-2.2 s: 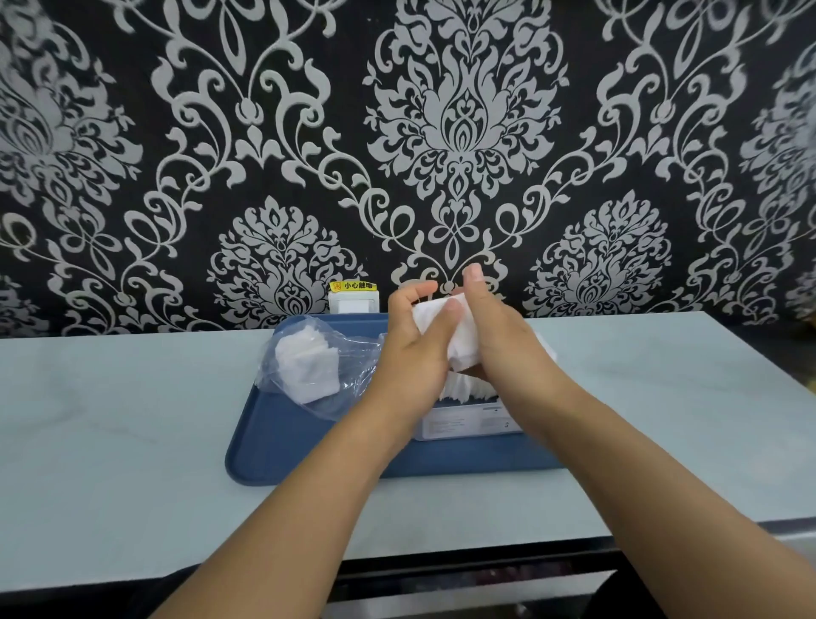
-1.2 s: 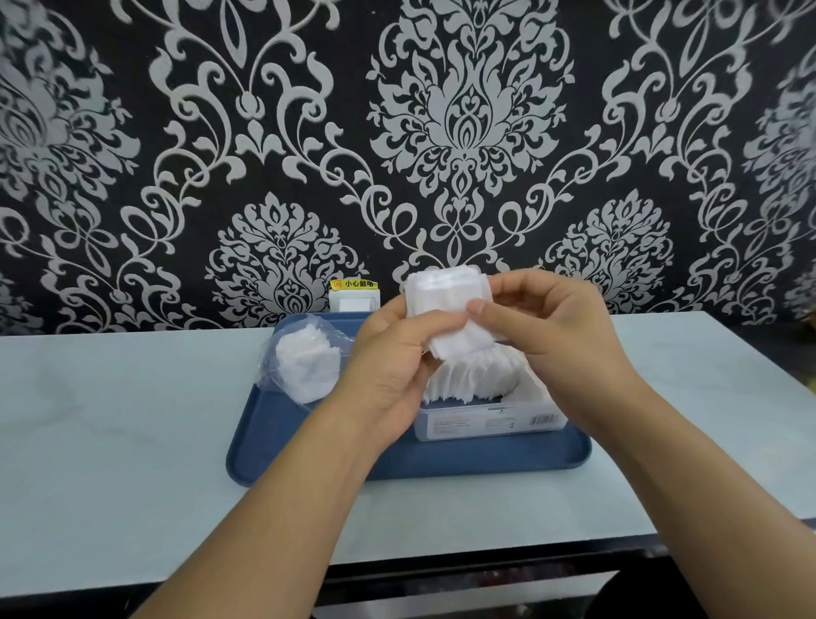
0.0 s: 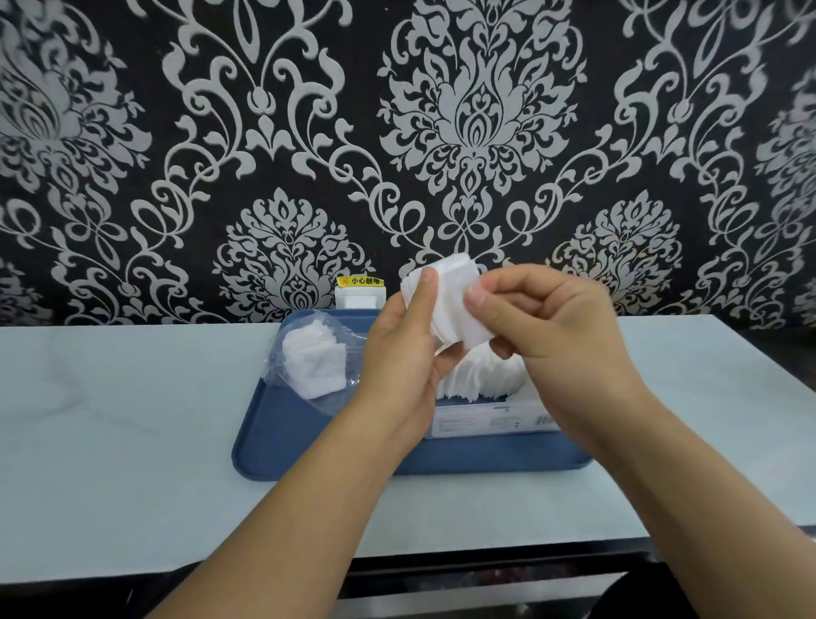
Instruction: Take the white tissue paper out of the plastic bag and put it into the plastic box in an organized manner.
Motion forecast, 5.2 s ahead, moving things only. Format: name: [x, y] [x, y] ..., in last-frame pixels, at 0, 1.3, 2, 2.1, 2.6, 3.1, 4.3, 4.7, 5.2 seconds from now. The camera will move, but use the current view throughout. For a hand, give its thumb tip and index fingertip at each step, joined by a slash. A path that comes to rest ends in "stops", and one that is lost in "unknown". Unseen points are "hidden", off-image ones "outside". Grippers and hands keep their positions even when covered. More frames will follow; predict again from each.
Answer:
stack of white tissues: [449, 303] [458, 304] [464, 323] [460, 320] [464, 312] [448, 306] [448, 296] [438, 298] [487, 318]
left hand: [431, 272]/[453, 279] [430, 266]/[467, 281] [483, 315]/[468, 291] [492, 321]/[469, 290] [459, 281]/[479, 290] [454, 296]/[467, 290] [451, 315]/[470, 304] [438, 295]/[458, 296] [505, 328]/[472, 285]
right hand: [469, 297]/[472, 297] [483, 287]/[488, 295] [457, 353]/[444, 274] [453, 355]/[442, 285] [446, 353]/[445, 250] [459, 338]/[466, 292] [465, 290]/[460, 288] [464, 300]/[452, 279] [474, 330]/[458, 303]

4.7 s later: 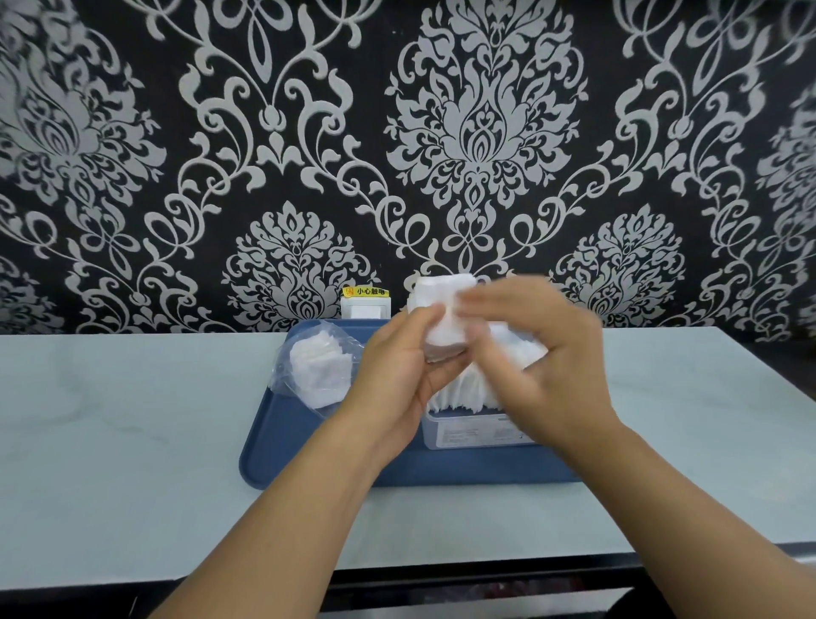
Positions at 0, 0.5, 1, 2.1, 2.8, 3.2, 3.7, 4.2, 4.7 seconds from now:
stack of white tissues: [444, 311] [491, 331] [525, 335] hidden hidden hidden hidden hidden hidden
stack of white tissues: [320, 370] [320, 370] [320, 370] [320, 370] [320, 370] [306, 364] [324, 399] [319, 408] [323, 400]
clear plastic zip bag: [328, 373] [328, 373] [328, 373] [328, 373] [328, 373] [332, 374] [333, 387] [329, 397] [327, 389]
left hand: [443, 308]/[463, 308] [509, 340]/[477, 298] [485, 350]/[475, 317] [456, 402]/[472, 415] [453, 378]/[476, 378] [304, 362]/[296, 319] [306, 371]/[324, 356] [295, 379]/[300, 353] [269, 385]/[272, 358]
right hand: [469, 314]/[457, 293] [479, 343]/[463, 315] [525, 313]/[533, 319] [487, 389]/[501, 420] [466, 368]/[491, 394] [392, 388]/[381, 394] [352, 385]/[338, 373] [359, 404]/[329, 383] [344, 410]/[346, 389]

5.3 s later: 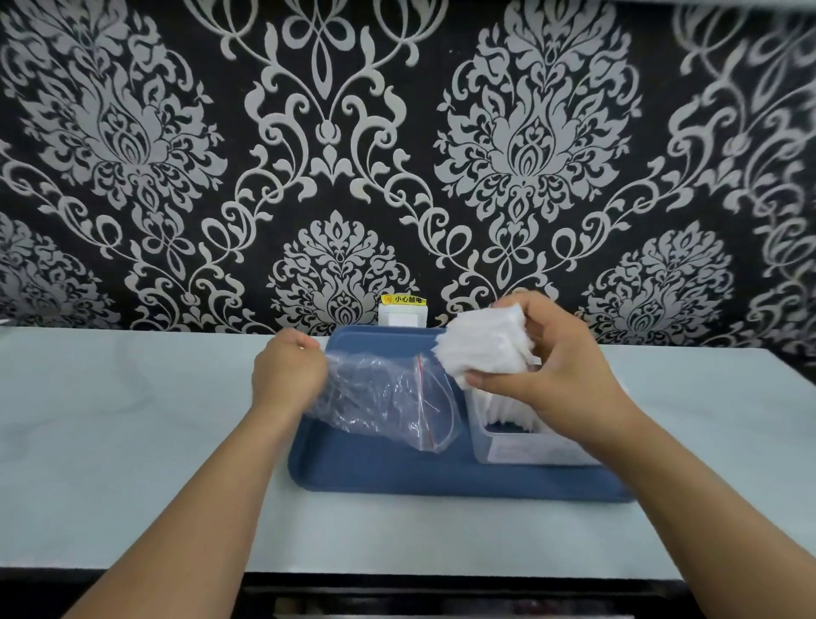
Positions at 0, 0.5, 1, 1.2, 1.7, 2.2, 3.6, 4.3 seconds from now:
stack of white tissues: [486, 345] [505, 347] [510, 359] [501, 357] [502, 352] [503, 355] [463, 331] [468, 322]
left hand: [306, 357]/[317, 349] [496, 319]/[510, 317] [492, 327]/[524, 337] [477, 321]/[507, 334] [472, 320]/[496, 322] [474, 333]/[506, 332] [435, 285]/[446, 283] [459, 308]/[466, 299]
right hand: [464, 388]/[487, 326] [514, 370]/[491, 292] [520, 377]/[504, 306] [505, 387]/[491, 325] [503, 374]/[498, 354] [506, 372]/[498, 360] [473, 299]/[455, 295] [482, 308]/[485, 274]

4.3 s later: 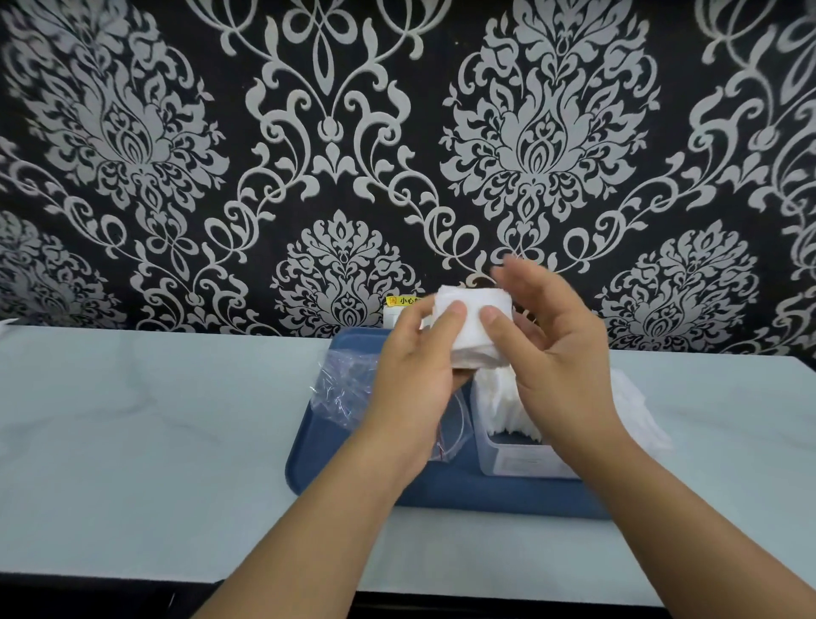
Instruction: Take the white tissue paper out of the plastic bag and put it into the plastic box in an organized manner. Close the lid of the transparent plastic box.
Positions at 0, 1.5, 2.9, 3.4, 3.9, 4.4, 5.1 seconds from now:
stack of white tissues: [472, 327] [491, 316] [551, 352] [533, 419] [524, 412] hidden hidden
transparent plastic box with hinged lid: [565, 422] [565, 422] [565, 422] [565, 422] [565, 422] [565, 422] [534, 416]
left hand: [463, 312]/[471, 303] [467, 318]/[478, 291] [557, 355]/[535, 317] [508, 422]/[507, 378] [482, 429]/[499, 391] [526, 396]/[509, 355] [435, 371]/[439, 368]
right hand: [486, 312]/[491, 276] [515, 304]/[516, 307] [543, 347]/[534, 335] [504, 408]/[539, 369] [506, 397]/[521, 372] [530, 378]/[548, 345] [574, 371]/[596, 376]

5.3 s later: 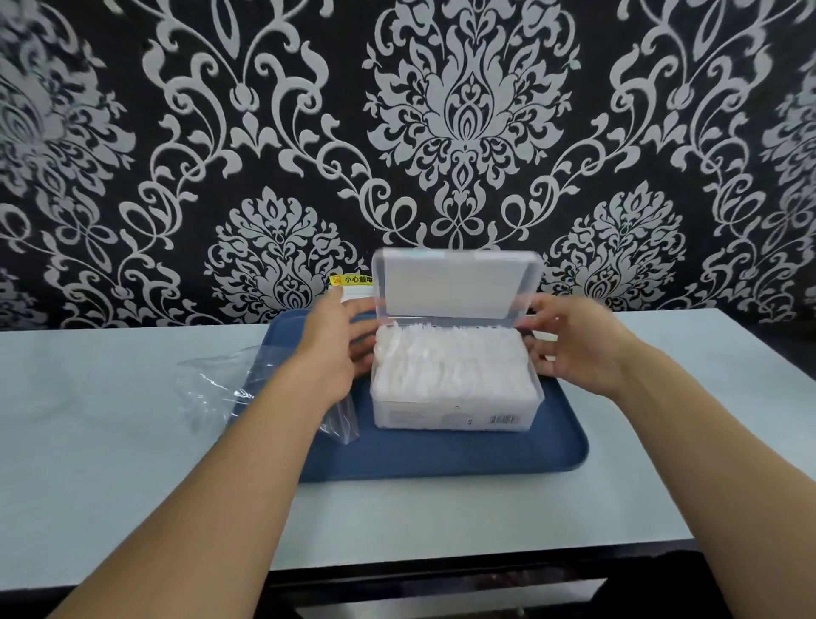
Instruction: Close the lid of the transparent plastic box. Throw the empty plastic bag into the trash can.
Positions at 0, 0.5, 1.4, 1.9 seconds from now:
clear plastic zip bag: [259, 392] [259, 392] [66, 466] outside
transparent plastic box with hinged lid: [455, 370] [460, 381] [420, 381] hidden
left hand: [354, 292]/[394, 307] [434, 355]/[422, 318] [47, 451]/[69, 430] outside
right hand: [531, 324]/[507, 312] [444, 353]/[444, 316] [115, 432]/[102, 409] outside

